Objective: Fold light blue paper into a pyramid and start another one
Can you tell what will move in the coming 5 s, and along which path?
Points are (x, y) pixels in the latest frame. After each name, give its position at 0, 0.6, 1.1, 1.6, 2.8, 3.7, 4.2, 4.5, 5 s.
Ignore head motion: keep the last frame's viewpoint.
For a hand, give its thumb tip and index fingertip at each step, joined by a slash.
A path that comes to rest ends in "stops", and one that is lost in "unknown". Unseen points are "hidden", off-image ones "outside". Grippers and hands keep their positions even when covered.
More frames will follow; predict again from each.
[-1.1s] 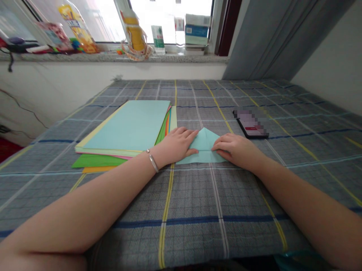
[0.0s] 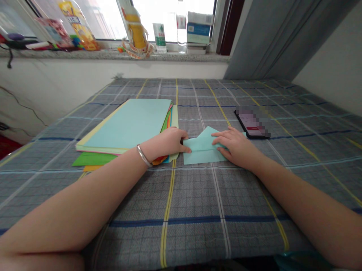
left hand: (191, 152)/(185, 147) (186, 148)/(184, 140) (193, 149)/(188, 130) (183, 147)/(193, 126) (210, 163)/(215, 148) (218, 161)/(226, 147) (222, 158)/(230, 147) (222, 160)/(233, 148) (222, 161)/(235, 149)
right hand: (219, 147)/(213, 146) (219, 148)/(214, 146) (218, 148)/(212, 146) (218, 148)/(212, 146) (227, 140)/(223, 134) (234, 139)/(227, 135) (238, 145)/(233, 148) (236, 141)/(230, 137) (238, 139)/(235, 135)

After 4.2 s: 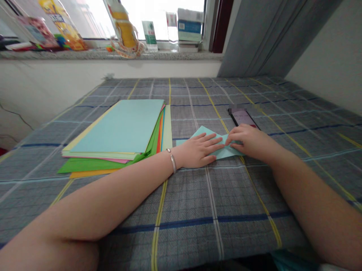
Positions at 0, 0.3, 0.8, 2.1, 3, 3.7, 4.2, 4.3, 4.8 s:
left hand: (215, 158)/(224, 146) (216, 160)/(226, 147) (216, 161)/(228, 148) (232, 156)/(240, 145) (192, 159)/(203, 151) (201, 154)/(205, 151) (194, 153)/(200, 154) (192, 153)/(198, 154) (179, 150)/(184, 156)
right hand: (232, 144)/(227, 147) (229, 140)/(224, 136) (231, 138)/(229, 134) (243, 142)/(241, 143) (235, 143)/(233, 145) (213, 150)/(208, 152) (221, 148)/(214, 152) (222, 147)/(216, 152) (230, 144)/(225, 151)

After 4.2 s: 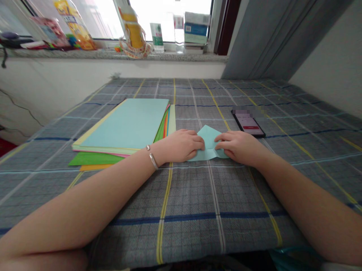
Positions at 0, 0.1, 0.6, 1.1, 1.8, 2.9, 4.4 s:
light blue folded paper: (209, 145) (209, 144) (209, 144) (209, 145) (210, 145) (223, 125) (219, 140)
left hand: (198, 152)/(203, 152) (196, 151)/(201, 153) (183, 148)/(188, 154) (178, 147)/(179, 155) (180, 149)/(177, 154) (192, 136)/(193, 117) (193, 151)/(196, 149)
right hand: (224, 147)/(217, 151) (225, 147)/(219, 151) (233, 144)/(227, 151) (242, 142)/(236, 150) (249, 145)/(245, 150) (242, 124)/(243, 121) (231, 139)/(224, 125)

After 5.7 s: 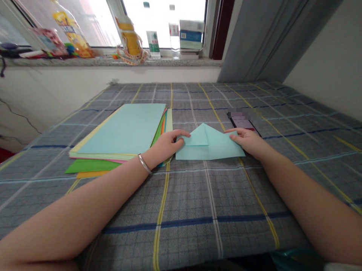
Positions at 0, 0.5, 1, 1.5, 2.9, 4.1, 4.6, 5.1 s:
left hand: (183, 140)/(189, 138) (184, 145)/(190, 145) (191, 150)/(200, 148) (191, 151)/(201, 151) (192, 163)/(193, 155) (189, 145)/(185, 144) (181, 145)/(182, 137) (179, 145)/(187, 134)
right hand: (229, 136)/(223, 135) (227, 142)/(225, 135) (229, 147)/(218, 141) (227, 137)/(219, 142) (211, 160)/(204, 156) (211, 142)/(213, 141) stops

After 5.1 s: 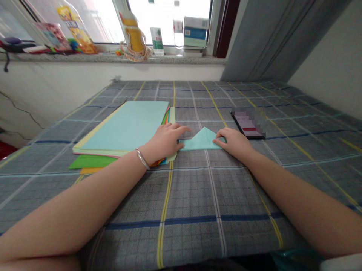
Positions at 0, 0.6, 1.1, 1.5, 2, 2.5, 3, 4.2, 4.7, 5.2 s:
left hand: (182, 143)/(190, 132) (207, 157)/(214, 145) (215, 157)/(224, 147) (215, 159)/(225, 148) (215, 160)/(224, 148) (214, 160)/(221, 149) (214, 159)/(220, 150) (206, 158)/(213, 152) (192, 157)/(204, 152) (182, 154)/(194, 153)
right hand: (214, 140)/(217, 141) (221, 139)/(221, 137) (236, 142)/(232, 138) (236, 142)/(231, 134) (230, 144)/(227, 145) (229, 149)/(230, 152) (242, 146)/(242, 153) (222, 144)/(217, 142) stops

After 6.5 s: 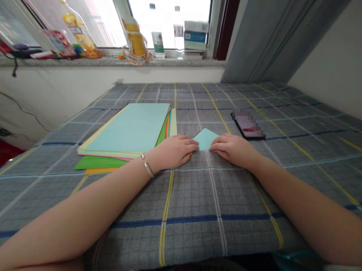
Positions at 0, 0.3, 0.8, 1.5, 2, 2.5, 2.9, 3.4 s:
light blue folded paper: (206, 141) (207, 141) (208, 141) (208, 141) (208, 140) (211, 133) (216, 139) (216, 145)
left hand: (193, 153)/(199, 152) (191, 154)/(194, 155) (183, 153)/(185, 157) (189, 153)/(183, 155) (196, 150)/(190, 141) (190, 145)/(186, 141) (192, 147)/(193, 144) (194, 149)/(196, 144)
right hand: (215, 151)/(211, 152) (221, 151)/(219, 154) (236, 149)/(234, 153) (240, 139)/(239, 140) (230, 144)/(230, 131) (237, 136)/(235, 135) (239, 136)/(237, 134) (234, 141)/(228, 136)

